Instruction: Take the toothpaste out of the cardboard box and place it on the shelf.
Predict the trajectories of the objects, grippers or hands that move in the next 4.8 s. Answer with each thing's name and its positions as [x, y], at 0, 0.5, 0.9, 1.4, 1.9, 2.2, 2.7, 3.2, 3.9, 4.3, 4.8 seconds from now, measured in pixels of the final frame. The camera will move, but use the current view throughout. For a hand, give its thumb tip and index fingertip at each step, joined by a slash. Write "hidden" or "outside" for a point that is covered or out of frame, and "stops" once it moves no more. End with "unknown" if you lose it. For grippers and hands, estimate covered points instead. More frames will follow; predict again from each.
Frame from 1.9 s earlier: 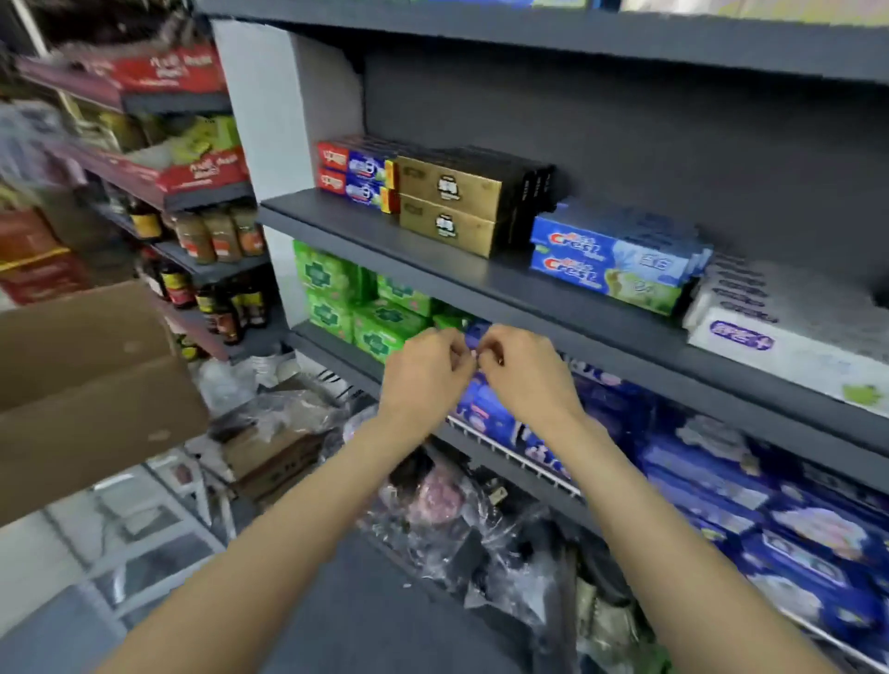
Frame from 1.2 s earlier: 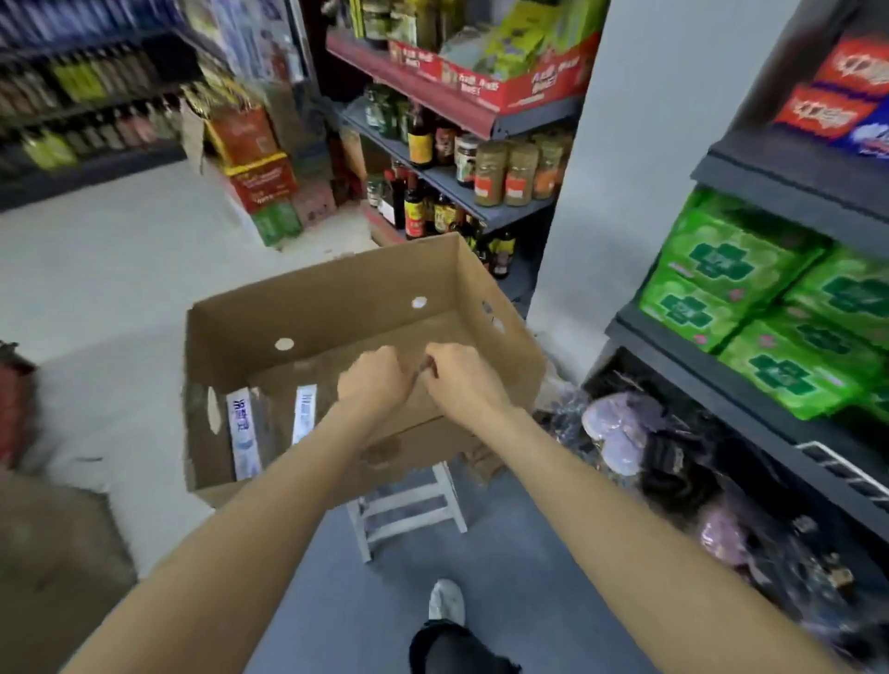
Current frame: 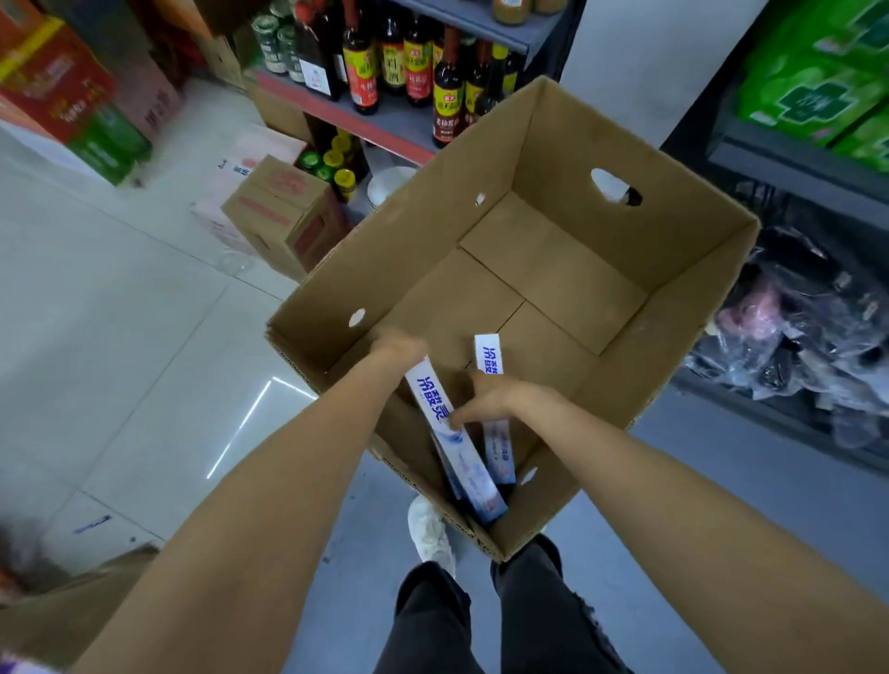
white and blue toothpaste box: [454, 438] [458, 420] [432, 409] [427, 344] [852, 238] outside outside outside outside outside outside
white and blue toothpaste box: [450, 470] [454, 419] [457, 381] [492, 318] outside outside hidden outside outside outside outside
white and blue toothpaste box: [495, 409] [500, 401] [503, 399] [519, 355] outside outside outside outside outside outside outside
left hand: [425, 345]/[427, 350] [454, 351]/[437, 356] [435, 354]/[419, 357] [458, 265]/[436, 288] outside outside unknown
right hand: [446, 425]/[467, 381] [474, 392]/[483, 365] [441, 382]/[489, 363] [475, 331]/[479, 318] outside outside outside outside outside outside outside

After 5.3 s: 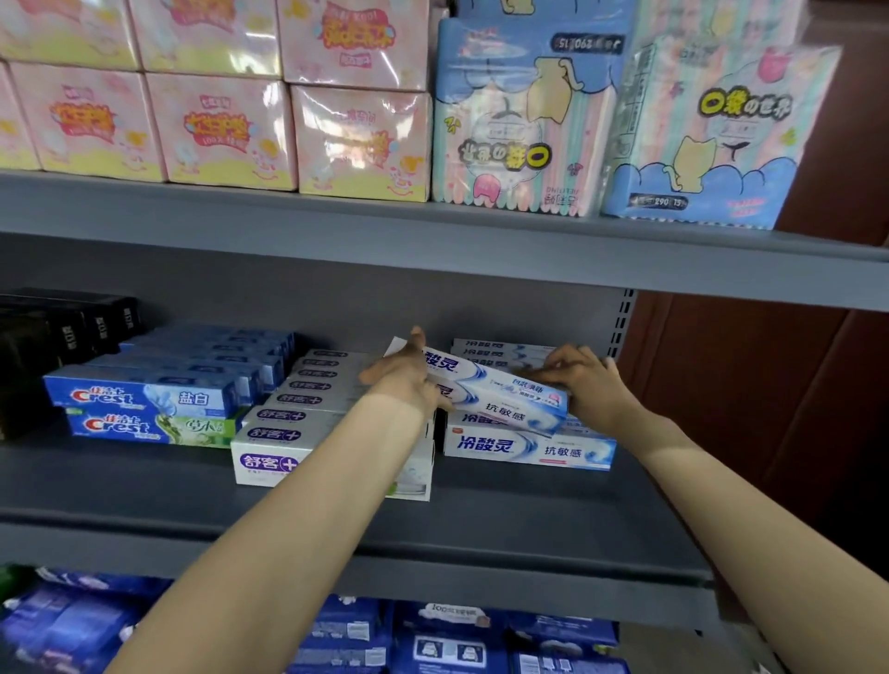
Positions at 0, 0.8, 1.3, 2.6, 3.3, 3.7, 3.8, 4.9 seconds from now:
white and blue toothpaste box: [481, 388] [532, 419] [522, 417] [530, 413] stops
row of white toothpaste boxes with purple logo: [331, 422] [331, 422] [331, 422] [331, 422] [331, 422] [331, 422] [331, 422] [362, 427]
left hand: [423, 323]/[409, 351] [459, 374]/[465, 375] [500, 413]/[474, 376] [445, 296]/[477, 355] [464, 305]/[492, 353] [473, 372]/[483, 369] [469, 376]/[482, 370] [357, 381]/[350, 376]
right hand: [544, 391]/[518, 365] [560, 419]/[577, 405] [546, 424]/[550, 373] [564, 355]/[578, 381] [568, 364]/[573, 391] [580, 388]/[574, 394] [579, 390]/[576, 395] [367, 405]/[376, 401]

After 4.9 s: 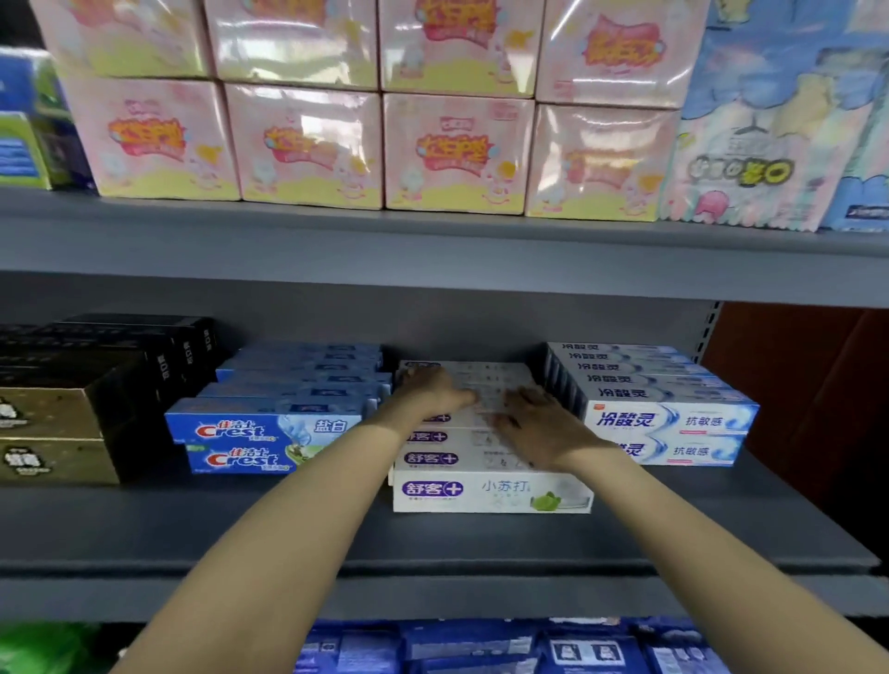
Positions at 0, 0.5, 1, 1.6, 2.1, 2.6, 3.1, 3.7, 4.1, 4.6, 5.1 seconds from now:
row of white toothpaste boxes with purple logo: [481, 439] [481, 443] [483, 441] [487, 441] [485, 441] [486, 440] [488, 440] [491, 439] [492, 438] [503, 436] [503, 436]
stack of blue Crest toothpaste boxes: [281, 413] [281, 413] [281, 413] [281, 413] [281, 413] [281, 413] [281, 413] [281, 413] [281, 413] [295, 412] [315, 411]
left hand: [478, 394]/[458, 388] [473, 375]/[427, 366] [459, 361]/[437, 373] [462, 404]/[451, 394] [458, 406]/[448, 400] [456, 422]/[441, 388] [461, 424]/[444, 393] [473, 409]/[451, 385] [456, 399]/[458, 388] [266, 380]/[268, 358] [261, 385]/[250, 377]
right hand: [500, 419]/[495, 413] [488, 403]/[500, 381] [506, 410]/[520, 403] [499, 419]/[506, 402] [499, 423]/[507, 417] [505, 422]/[508, 418] [485, 433]/[496, 399] [479, 417]/[488, 388] [452, 424]/[460, 426] [355, 439]/[367, 391] [272, 457]/[295, 365]

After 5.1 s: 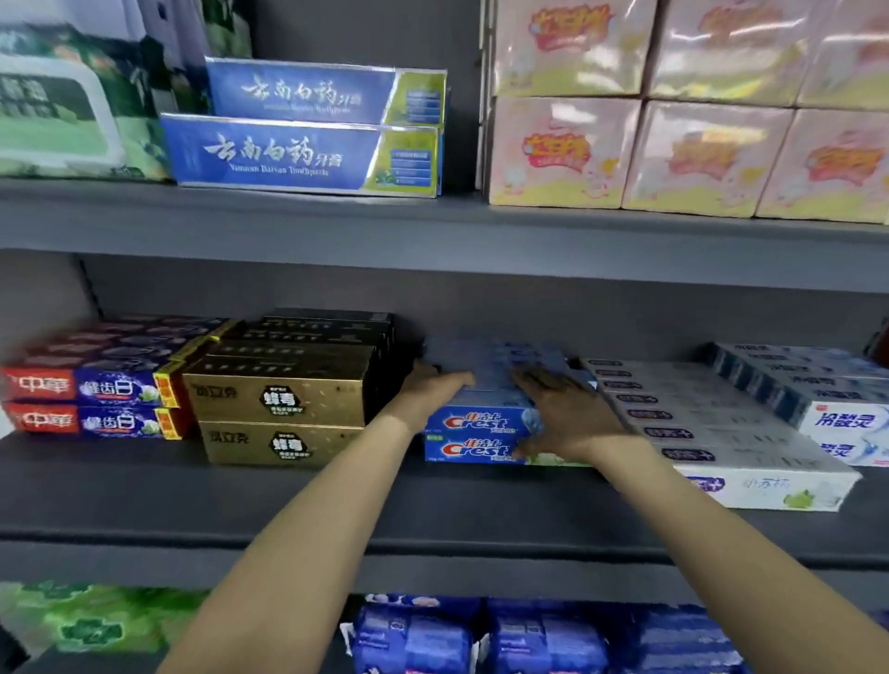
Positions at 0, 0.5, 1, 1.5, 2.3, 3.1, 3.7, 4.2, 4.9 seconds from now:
stack of blue Crest toothpaste boxes: [503, 404] [513, 406] [521, 406] [523, 408] [522, 405] [532, 406] [534, 406] [532, 402] [541, 405]
stack of gold and black toothpaste boxes: [288, 392] [288, 392] [288, 392] [288, 392] [288, 392] [288, 392] [288, 392] [288, 392] [320, 394]
left hand: [484, 378]/[453, 371] [490, 367]/[466, 372] [471, 360]/[445, 348] [482, 351]/[474, 359] [446, 354]/[475, 382] [462, 354]/[479, 373] [499, 367]/[488, 357] [489, 375]/[480, 363] [217, 345]/[217, 333]
right hand: [508, 447]/[511, 361] [511, 451]/[524, 368] [518, 387]/[526, 363] [516, 386]/[528, 358] [543, 379]/[546, 364] [542, 384]/[541, 367] [498, 419]/[510, 369] [514, 446]/[515, 365] [274, 405]/[289, 331]

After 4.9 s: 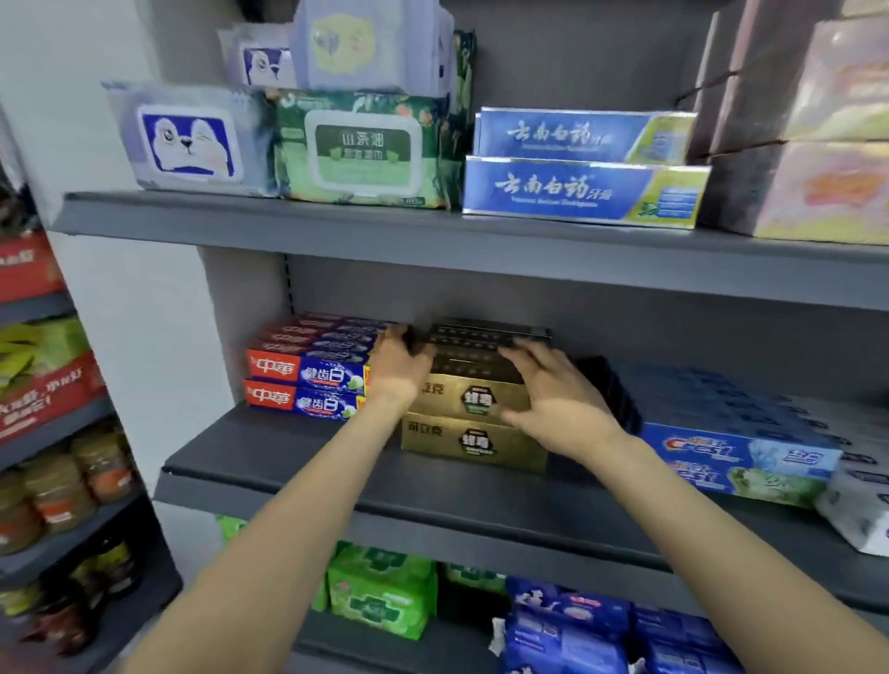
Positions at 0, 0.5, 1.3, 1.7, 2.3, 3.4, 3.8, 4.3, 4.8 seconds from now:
stack of gold and black toothpaste boxes: [476, 397] [480, 394] [511, 396] [527, 396] [530, 396] [537, 397] [540, 398] stops
left hand: [430, 345]/[422, 335] [444, 352]/[443, 359] [472, 335]/[442, 321] [470, 333]/[438, 332] [465, 312]/[456, 333] [465, 327]/[494, 355] [473, 334]/[499, 362] [509, 353]/[510, 365] [496, 347]/[504, 363]
right hand: [489, 403]/[497, 338] [468, 429]/[473, 340] [503, 434]/[507, 345] [526, 440]/[529, 350] [477, 354]/[495, 338] [516, 354]/[531, 334] [499, 379]/[535, 350] [604, 364]/[602, 356] [659, 329]/[643, 333]

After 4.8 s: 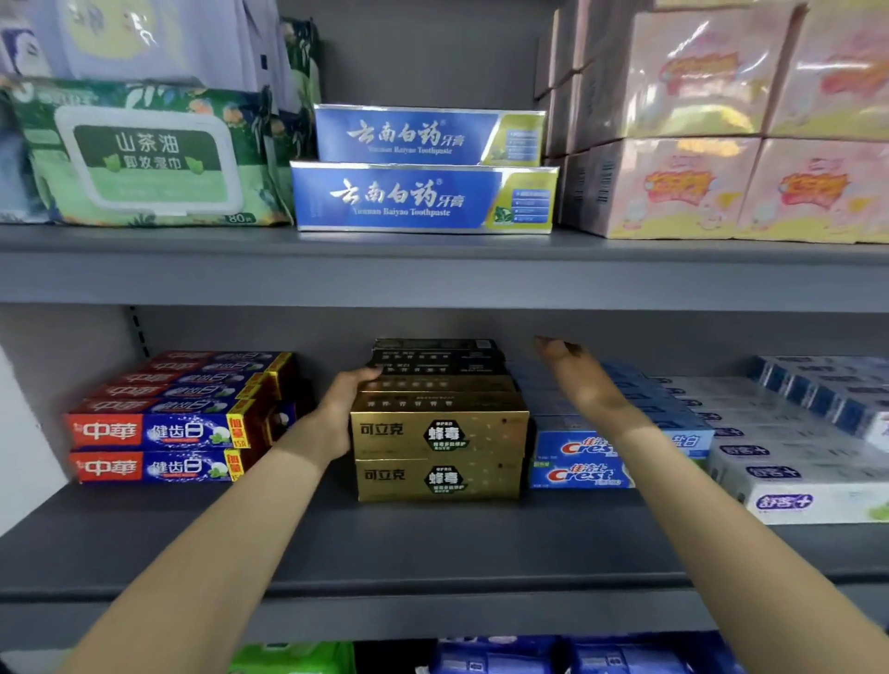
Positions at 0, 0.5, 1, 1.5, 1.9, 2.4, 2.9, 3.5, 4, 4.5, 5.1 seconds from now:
stack of gold and black toothpaste boxes: [439, 421] [446, 422] [451, 424] [458, 426] [452, 420] [451, 422] [450, 423] [450, 423] [459, 420] stops
stack of red and blue toothpaste boxes: [183, 420] [183, 420] [183, 420] [183, 420] [183, 420] [183, 420] [183, 420] [183, 420] [188, 421] [210, 423] [219, 423]
left hand: [383, 370]/[394, 387] [393, 374]/[407, 388] [386, 318]/[381, 341] [399, 313]/[403, 355] [402, 366]/[403, 382] [388, 374]/[405, 391] [401, 375]/[406, 391] [415, 447]/[383, 369] [152, 381]/[140, 364] [128, 368]/[133, 389] [139, 370]/[149, 393]
right hand: [541, 334]/[529, 338] [468, 423]/[488, 361] [436, 373]/[453, 348] [422, 376]/[442, 350] [434, 394]/[452, 359] [428, 417]/[453, 359] [434, 437]/[452, 360] [437, 462]/[434, 367] [195, 413]/[213, 358] [170, 456]/[205, 368] [183, 458]/[207, 368]

